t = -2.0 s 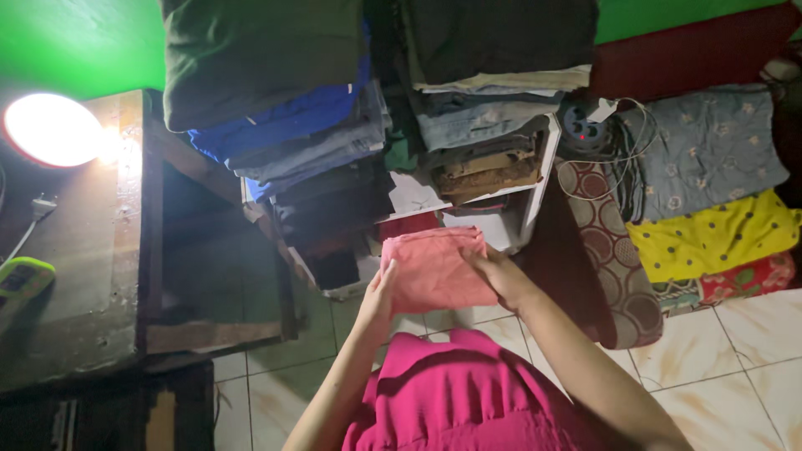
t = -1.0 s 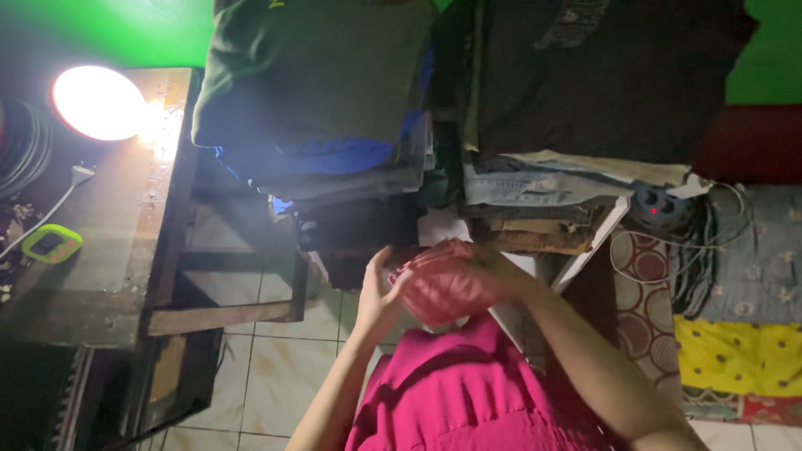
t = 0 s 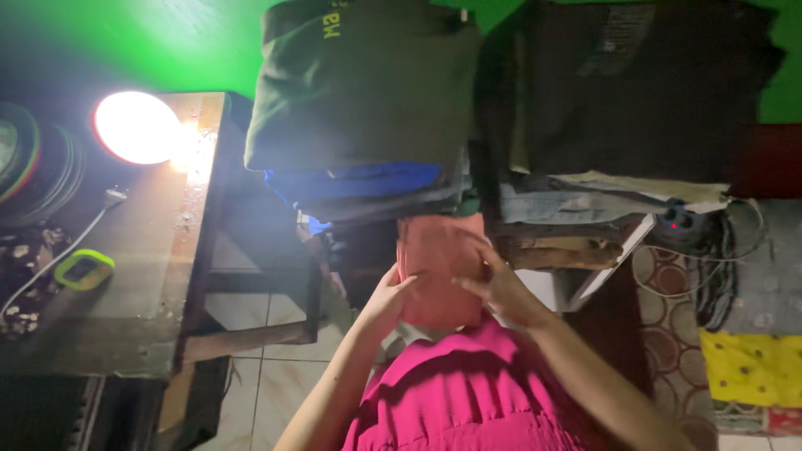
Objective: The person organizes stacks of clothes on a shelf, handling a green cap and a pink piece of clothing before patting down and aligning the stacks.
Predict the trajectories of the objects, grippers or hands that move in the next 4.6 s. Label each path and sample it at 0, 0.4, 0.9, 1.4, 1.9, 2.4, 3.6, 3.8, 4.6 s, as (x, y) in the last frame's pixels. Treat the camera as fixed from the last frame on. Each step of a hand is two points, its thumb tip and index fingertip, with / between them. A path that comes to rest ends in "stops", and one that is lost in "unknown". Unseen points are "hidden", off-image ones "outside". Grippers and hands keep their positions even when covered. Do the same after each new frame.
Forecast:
folded pink garment: (441, 271) (429, 272) (434, 290) (448, 283) (438, 285) (448, 274) (457, 237) (455, 238) (451, 241)
left hand: (421, 276)/(425, 258) (416, 275)/(424, 249) (428, 272)/(410, 222) (435, 291)/(418, 252) (429, 294)/(439, 284) (432, 279)/(434, 276) (392, 300)/(396, 301) (395, 300)/(399, 300) (390, 306)/(394, 306)
right hand: (456, 284)/(463, 232) (455, 287)/(451, 244) (455, 283)/(464, 273) (469, 259)/(470, 251) (454, 293)/(447, 276) (460, 277)/(456, 274) (465, 244)/(474, 242) (456, 247)/(461, 237) (457, 256)/(456, 234)

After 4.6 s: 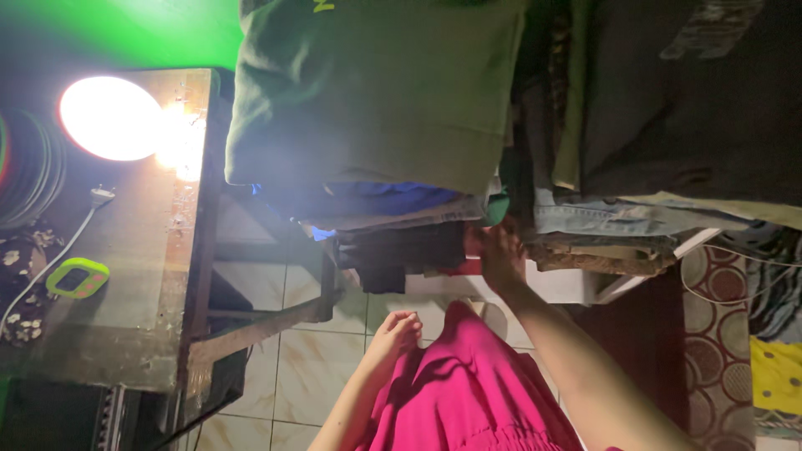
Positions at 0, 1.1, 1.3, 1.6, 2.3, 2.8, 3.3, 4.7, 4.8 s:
left hand: (409, 318)/(413, 316) (409, 316)/(413, 315) (408, 311)/(412, 309) (365, 269)/(374, 275) (272, 156)/(264, 134) (333, 86)/(282, 40) (381, 152)/(314, 95) (406, 177)/(419, 112) (408, 179)/(420, 118)
right hand: (485, 254)/(485, 228) (483, 267)/(489, 246) (480, 261)/(487, 248) (487, 251)/(492, 243) (445, 152)/(430, 116) (375, 75)/(362, 19) (419, 146)/(430, 71) outside outside

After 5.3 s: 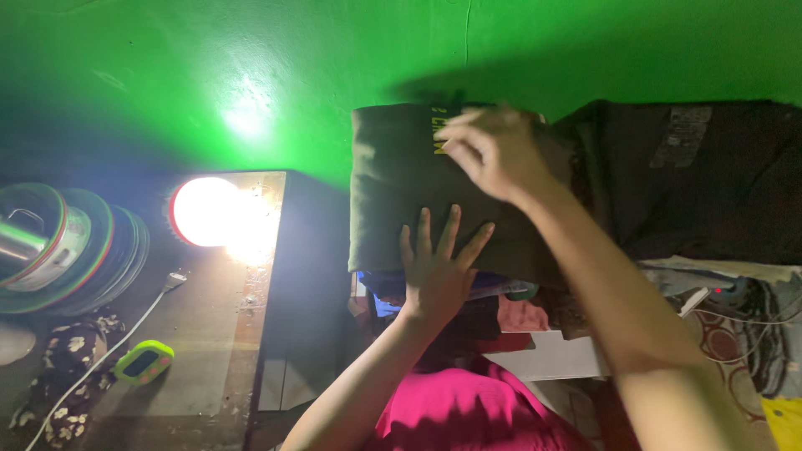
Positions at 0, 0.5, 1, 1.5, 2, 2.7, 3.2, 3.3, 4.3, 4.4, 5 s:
clothes stack topped by black printed shirt: (704, 182) (704, 182) (704, 182) (704, 182) (704, 182) (704, 182) (704, 182) (704, 182) (704, 182) (704, 182) (677, 214)
left hand: (474, 272)/(493, 225) (479, 272)/(496, 226) (455, 188)/(449, 154) (456, 168)/(408, 126) (483, 251)/(472, 203) (661, 298)/(677, 256) (694, 198)/(704, 171) (684, 206)/(684, 174) (686, 210)/(665, 160) (684, 192)/(658, 140) (649, 176)/(601, 138)
right hand: (452, 147)/(453, 130) (481, 142)/(501, 119) (465, 218)/(472, 176) (476, 225)/(496, 180) (513, 268)/(526, 232) (643, 266)/(657, 227) (721, 231)/(727, 200) (703, 223)/(713, 183) (709, 175)/(730, 140) (706, 178)/(727, 142) (734, 170)/(771, 145)

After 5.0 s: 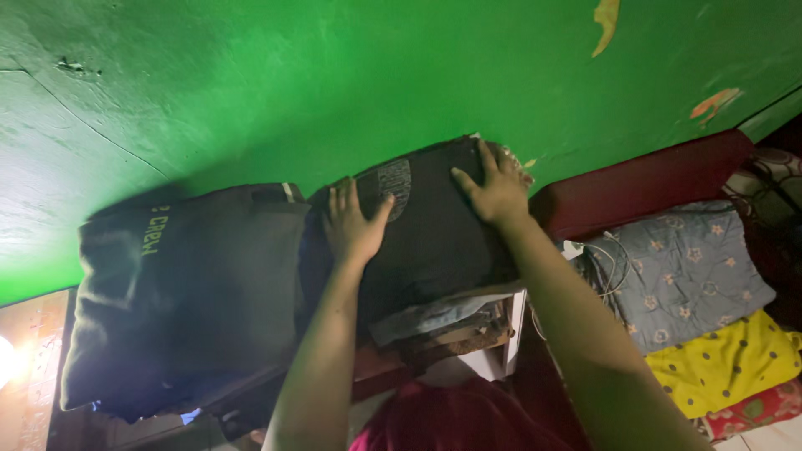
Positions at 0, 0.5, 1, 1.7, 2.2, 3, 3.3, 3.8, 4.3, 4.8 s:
left hand: (392, 200)/(348, 175) (402, 227)/(376, 195) (420, 259)/(399, 221) (446, 282)/(429, 241) (444, 284)/(428, 242) (425, 302)/(411, 273) (429, 293)/(416, 263) (422, 275)/(407, 245) (421, 287)/(390, 247) (346, 344)/(315, 286)
right hand: (454, 173)/(484, 140) (466, 197)/(501, 147) (466, 235)/(475, 194) (518, 250)/(522, 259) (524, 259)/(535, 259) (457, 201)/(470, 163) (459, 194)/(472, 155) (421, 268)/(417, 232) (490, 246)/(505, 208) (489, 243)/(501, 221)

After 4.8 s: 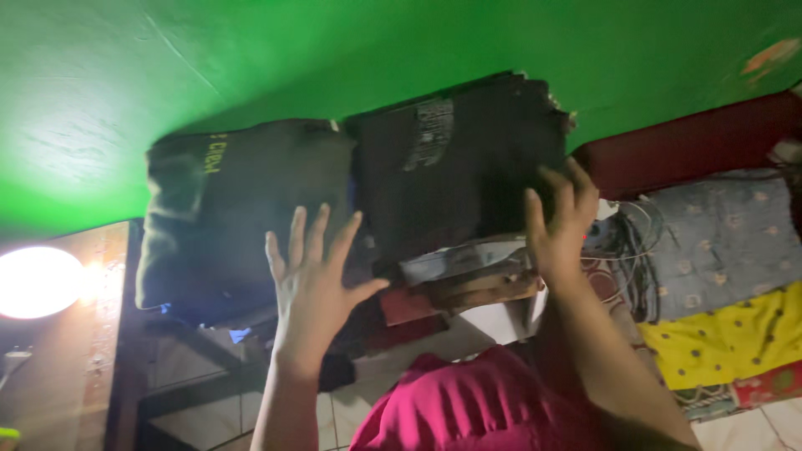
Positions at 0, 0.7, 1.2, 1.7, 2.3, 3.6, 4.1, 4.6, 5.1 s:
clothes stack topped by black printed shirt: (461, 168) (461, 168) (461, 168) (461, 168) (467, 184) (481, 177) (475, 180) stops
left hand: (381, 280)/(357, 220) (359, 294)/(346, 267) (405, 341)/(419, 302) (422, 331)/(428, 311) (433, 256)/(408, 220) (450, 244)/(429, 208) (395, 230)/(373, 200) (391, 218)/(422, 217) (391, 224)/(422, 224)
right hand: (530, 196)/(546, 173) (504, 280)/(520, 264) (428, 314)/(438, 281) (476, 299)/(488, 287) (494, 282)/(514, 288) (510, 269)/(527, 270) (554, 267)/(590, 266) (512, 196)/(544, 166) (514, 192)/(541, 166)

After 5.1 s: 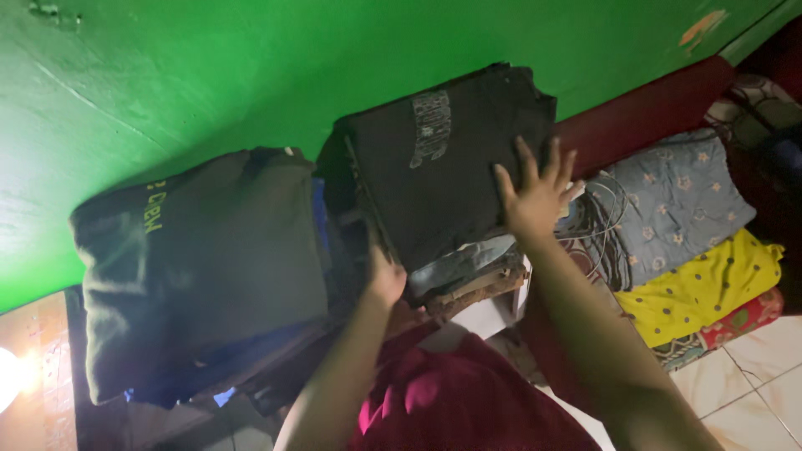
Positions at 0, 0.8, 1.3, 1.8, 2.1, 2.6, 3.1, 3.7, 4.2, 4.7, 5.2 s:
clothes stack topped by black printed shirt: (451, 165) (455, 156) (472, 153) (458, 172) (455, 174) (447, 163) (449, 153) stops
left hand: (370, 225)/(400, 219) (379, 246)/(392, 237) (404, 244)/(393, 230) (376, 236)/(387, 226) (360, 205)/(343, 188) (438, 208)/(420, 178) (438, 208)/(420, 177) (461, 211)/(442, 173) (450, 218)/(433, 182) (262, 292)/(249, 277) (235, 322)/(197, 288)
right hand: (495, 173)/(517, 142) (416, 248)/(387, 231) (435, 253)/(422, 213) (417, 279)/(393, 264) (445, 277)/(444, 253) (553, 159)/(555, 143) (543, 155)/(546, 139) (480, 186)/(481, 152) (476, 187)/(478, 166) (396, 237)/(389, 221) (248, 312)/(226, 282)

